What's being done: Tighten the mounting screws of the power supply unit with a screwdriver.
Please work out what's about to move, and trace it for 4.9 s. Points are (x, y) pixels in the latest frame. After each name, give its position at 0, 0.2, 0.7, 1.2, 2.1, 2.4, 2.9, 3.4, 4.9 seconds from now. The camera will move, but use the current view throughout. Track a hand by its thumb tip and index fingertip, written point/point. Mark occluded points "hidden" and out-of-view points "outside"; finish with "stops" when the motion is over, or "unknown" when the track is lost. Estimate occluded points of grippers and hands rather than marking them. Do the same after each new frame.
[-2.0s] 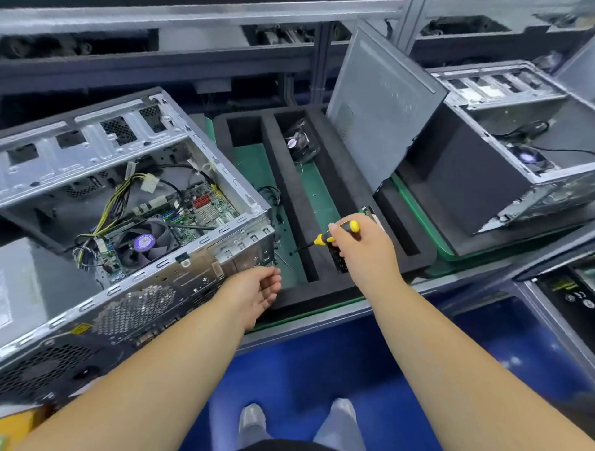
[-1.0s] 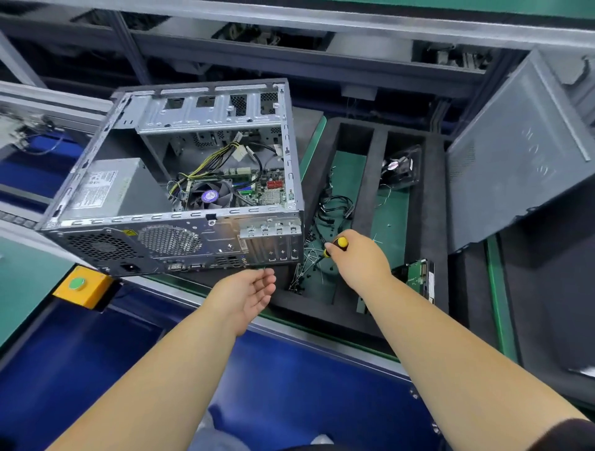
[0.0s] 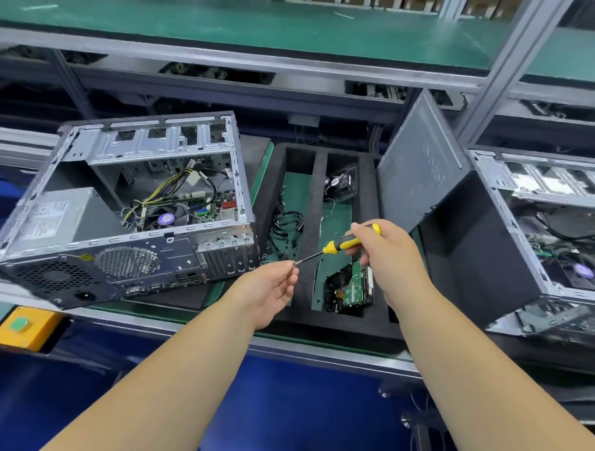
yellow and black screwdriver: (336, 246) (319, 252) (151, 296) (82, 336) (105, 351) (106, 350) (114, 347) (113, 348) (118, 344)
small screw: (295, 264) (276, 267) (121, 312) (58, 325) (113, 305) (113, 302) stops
left hand: (293, 266)/(296, 266) (277, 269)/(280, 268) (138, 307)/(141, 308) (80, 319)/(83, 320) (124, 303)/(128, 306) (124, 302)/(128, 304) (120, 307)/(127, 303) (120, 310)/(126, 307) (124, 310)/(128, 313)
right hand: (356, 224)/(349, 236) (341, 230)/(333, 241) (167, 272)/(171, 287) (87, 330)/(94, 335) (93, 363)/(110, 355) (94, 360)/(108, 355) (116, 352)/(103, 354) (124, 344)/(95, 360) (129, 335)/(103, 355)

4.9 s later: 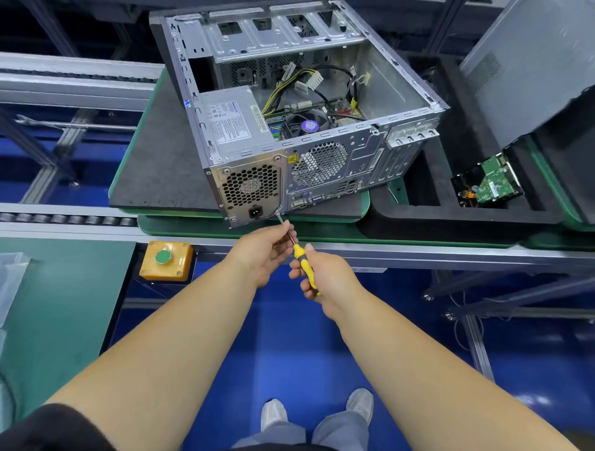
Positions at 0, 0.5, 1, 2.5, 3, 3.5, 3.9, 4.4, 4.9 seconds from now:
yellow and black screwdriver: (300, 255) (299, 254) (300, 255) (297, 255) (296, 256) (302, 252) (362, 234) (441, 150) (440, 115)
left hand: (289, 225)/(292, 228) (290, 224)/(293, 225) (289, 225)/(291, 226) (284, 221)/(292, 221) (288, 218)/(289, 224) (289, 216)/(290, 225) (310, 216)/(314, 216) (295, 127)/(293, 105) (288, 108)/(264, 99)
right hand: (307, 246)/(290, 266) (296, 249)/(293, 265) (296, 251)/(295, 265) (298, 246)/(286, 266) (296, 248)/(289, 266) (304, 243)/(293, 264) (337, 229)/(359, 251) (416, 143)/(417, 151) (430, 105)/(442, 85)

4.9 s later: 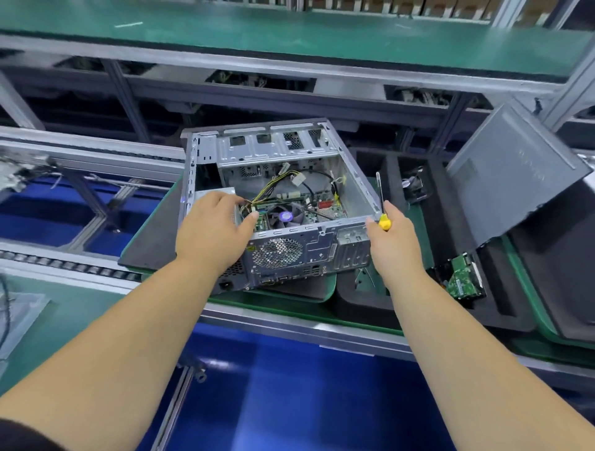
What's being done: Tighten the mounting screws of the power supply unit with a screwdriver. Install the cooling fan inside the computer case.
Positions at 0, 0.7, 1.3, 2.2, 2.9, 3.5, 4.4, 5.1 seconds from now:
yellow and black screwdriver: (385, 222) (353, 222) (316, 212) (415, 240) (410, 254) hidden hidden hidden
open metal computer case: (277, 205) (259, 199) (241, 187) (238, 183) (238, 183) (240, 187) (249, 165) (246, 161)
left hand: (252, 211)/(240, 201) (219, 201)/(214, 187) (202, 183)/(201, 172) (303, 179)/(311, 171) (319, 187)/(326, 184) (256, 175)/(258, 162) (237, 150)/(233, 146) (280, 139)/(285, 136)
right hand: (372, 215)/(388, 198) (340, 214)/(347, 212) (311, 206)/(306, 225) (411, 240)/(414, 253) (403, 255)/(416, 255) (347, 171)/(361, 163) (313, 162)/(332, 136) (361, 165)/(361, 169)

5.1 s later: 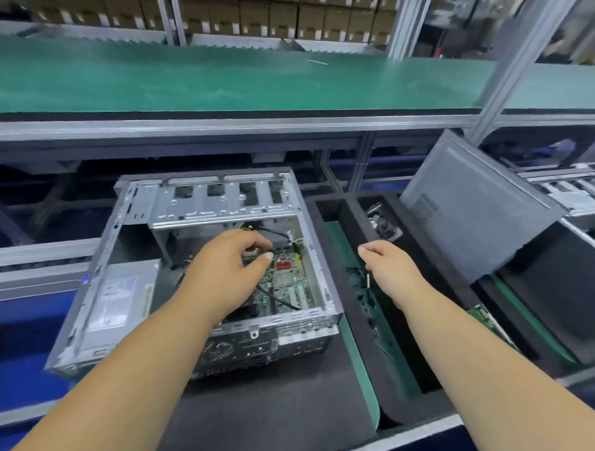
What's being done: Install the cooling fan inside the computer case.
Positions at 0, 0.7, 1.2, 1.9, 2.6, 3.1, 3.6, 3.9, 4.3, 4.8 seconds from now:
black square cooling fan: (382, 223) (382, 223) (381, 221) (378, 218) (395, 196) (399, 218) (295, 251) (216, 256) (200, 279) (222, 309)
left hand: (268, 252)/(274, 246) (348, 231)/(352, 223) (356, 219)/(359, 212) (354, 227)/(359, 221) (366, 226)/(369, 215) (380, 210)/(375, 185) (265, 246)/(269, 225) (185, 257)/(182, 235) (177, 277)/(173, 255) (197, 283)/(199, 271)
right hand: (362, 246)/(358, 248) (395, 233)/(389, 230) (386, 237)/(380, 231) (380, 229)/(382, 224) (404, 181)/(404, 174) (389, 183)/(382, 176) (321, 171)/(297, 194) (323, 149)/(290, 181) (240, 243)/(223, 207) (247, 287)/(247, 278)

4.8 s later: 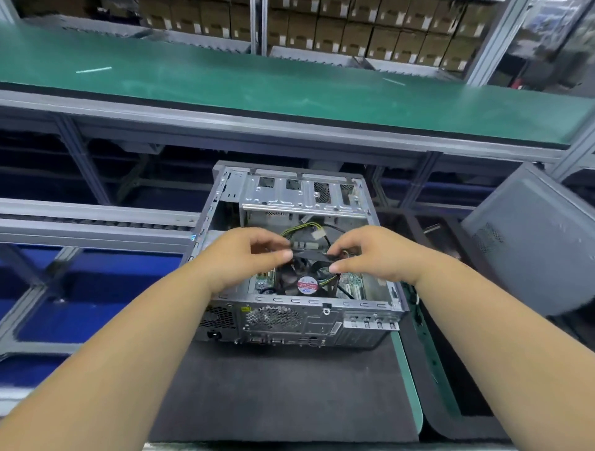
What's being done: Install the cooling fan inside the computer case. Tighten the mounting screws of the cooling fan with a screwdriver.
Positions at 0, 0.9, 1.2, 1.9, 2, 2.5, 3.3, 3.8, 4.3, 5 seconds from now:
yellow and black screwdriver: (479, 349) (479, 349) (479, 349) (479, 349) (479, 349) (479, 349) (479, 349) (481, 352) (470, 334) (459, 333)
black square cooling fan: (308, 281) (280, 295) (284, 297) (277, 300) (276, 300) (280, 286) (284, 284) stops
left hand: (291, 255)/(291, 246) (280, 293)/(284, 291) (276, 295)/(278, 293) (281, 298)/(283, 294) (281, 295)/(283, 293) (286, 263)/(292, 269) (365, 270)/(373, 261) (468, 312)/(474, 303) (447, 322)/(451, 309) (431, 327)/(439, 319)
right hand: (328, 268)/(326, 261) (299, 287)/(296, 292) (313, 285)/(318, 281) (322, 289)/(321, 295) (322, 292)/(320, 299) (358, 244)/(345, 230) (483, 313)/(479, 313) (477, 364)/(498, 353) (478, 338)/(479, 333) (463, 329)/(464, 327)

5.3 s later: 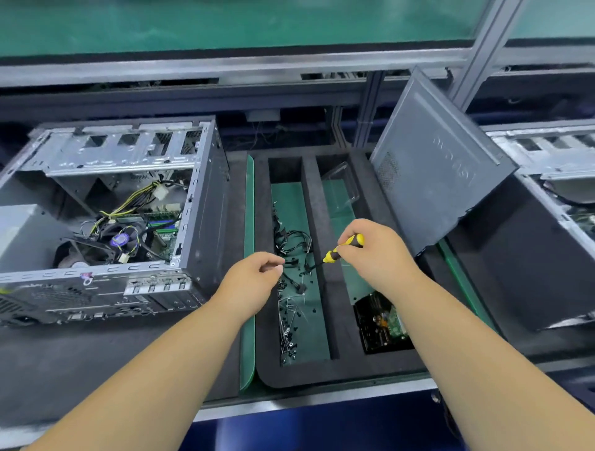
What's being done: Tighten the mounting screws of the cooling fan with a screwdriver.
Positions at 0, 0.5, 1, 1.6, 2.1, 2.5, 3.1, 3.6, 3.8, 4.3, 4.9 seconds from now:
yellow and black screwdriver: (334, 255) (362, 224) (351, 216) (215, 213) (77, 218) (99, 222) (119, 252) (140, 248) (131, 271) (94, 348) (90, 365)
open metal computer case: (102, 223) (102, 223) (102, 223) (102, 223) (102, 223) (102, 223) (90, 232) (91, 239) (77, 245) (69, 251) (69, 251)
black square cooling fan: (84, 254) (84, 254) (84, 254) (84, 254) (84, 254) (77, 260) (80, 267) (88, 268) (80, 274) (62, 287) (70, 289)
small screw: (302, 273) (314, 244) (289, 232) (175, 231) (34, 199) (82, 175) (82, 208) (111, 203) (109, 213) (88, 279) (84, 295)
left hand: (278, 264)/(286, 259) (310, 241)/(312, 243) (284, 232)/(293, 231) (179, 226)/(190, 226) (40, 193)/(54, 187) (84, 234)/(99, 225) (91, 254)/(103, 247) (85, 257)/(95, 249) (75, 262)/(85, 254) (63, 262)/(80, 270) (79, 264)/(94, 266)
right hand: (342, 247)/(340, 247) (378, 210)/(376, 216) (373, 198)/(369, 204) (254, 191)/(249, 198) (116, 212)/(120, 221) (141, 225)/(126, 235) (136, 276)/(136, 261) (163, 268)/(166, 255) (155, 276)/(163, 274) (115, 342)/(116, 354) (107, 359)/(108, 368)

